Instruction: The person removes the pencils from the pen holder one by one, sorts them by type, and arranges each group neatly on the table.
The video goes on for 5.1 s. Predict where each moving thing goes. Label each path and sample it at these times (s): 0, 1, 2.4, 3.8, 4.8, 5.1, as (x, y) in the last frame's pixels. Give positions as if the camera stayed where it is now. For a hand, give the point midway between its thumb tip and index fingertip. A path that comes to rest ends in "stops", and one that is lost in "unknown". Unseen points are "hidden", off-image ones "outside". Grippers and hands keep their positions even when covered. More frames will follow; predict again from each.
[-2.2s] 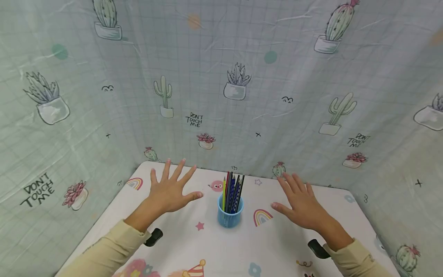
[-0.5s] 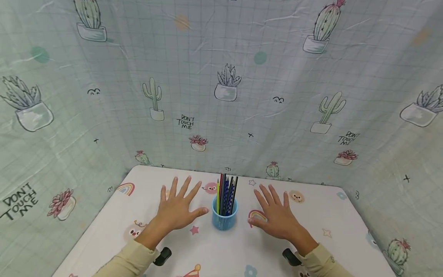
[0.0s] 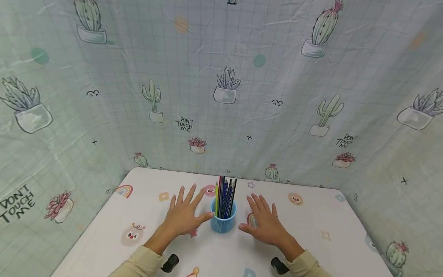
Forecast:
neon yellow-green pencil: (217, 202) (217, 202) (216, 201) (212, 189) (198, 186) (189, 189)
left hand: (207, 201) (215, 191) (216, 188) (210, 172) (197, 168) (189, 171)
right hand: (241, 211) (224, 209) stops

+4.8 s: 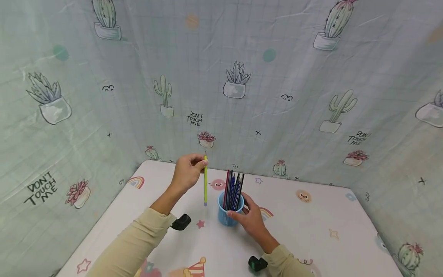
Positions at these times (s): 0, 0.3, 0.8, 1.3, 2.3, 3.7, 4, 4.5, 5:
neon yellow-green pencil: (206, 179) (197, 182) (184, 188) (175, 193) (168, 198) (163, 208) (162, 209) (160, 214) (160, 214)
left hand: (206, 162) (198, 165) (187, 169) (179, 174) (174, 182) (167, 193) (167, 194) (165, 199) (165, 201)

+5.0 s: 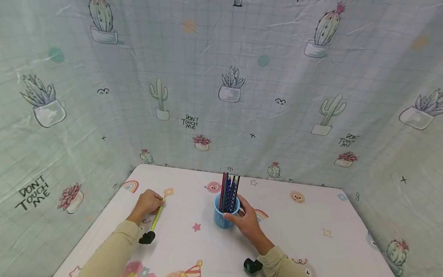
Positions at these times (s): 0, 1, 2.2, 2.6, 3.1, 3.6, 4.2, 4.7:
black pencil with white eraser: (235, 196) (235, 196) (235, 196) (235, 196) (235, 196) (235, 196) (242, 184) (249, 173)
left hand: (161, 204) (172, 195) (214, 200) (222, 202) stops
right hand: (228, 204) (228, 203) (229, 203) (229, 203) (233, 195) (234, 187) (243, 174) (251, 162)

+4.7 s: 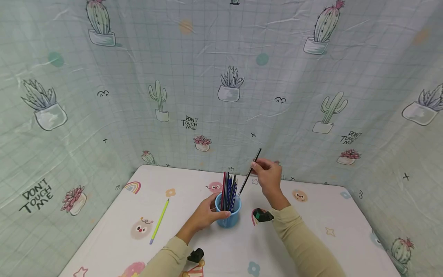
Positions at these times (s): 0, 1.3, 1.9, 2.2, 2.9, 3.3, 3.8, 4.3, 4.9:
black pencil with white eraser: (249, 173) (259, 169) (260, 174) (261, 177) (262, 183) (262, 187) (262, 191) (261, 195) (260, 199)
right hand: (252, 162) (258, 155) (258, 160) (259, 162) (260, 169) (259, 173) (259, 177) (258, 182) (257, 186)

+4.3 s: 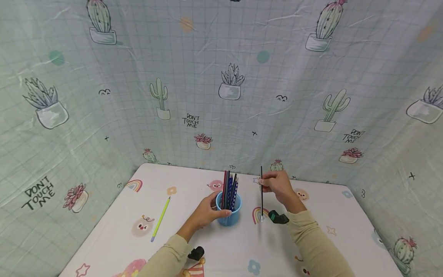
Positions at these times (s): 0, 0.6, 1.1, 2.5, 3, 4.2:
black pencil with white eraser: (262, 194) (261, 198) (260, 201) (258, 209) (258, 212) (257, 219)
right hand: (259, 181) (258, 185) (257, 188) (256, 196) (256, 199) (255, 206)

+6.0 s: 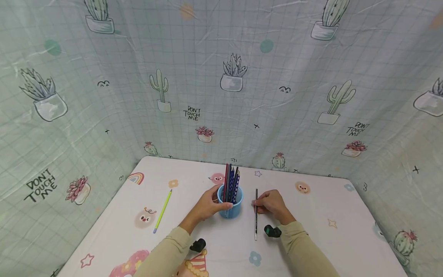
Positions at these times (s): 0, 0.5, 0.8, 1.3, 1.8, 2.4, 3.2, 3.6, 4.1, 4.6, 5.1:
right hand: (253, 203) (254, 203) (253, 201) (250, 200) (244, 198) (233, 198) stops

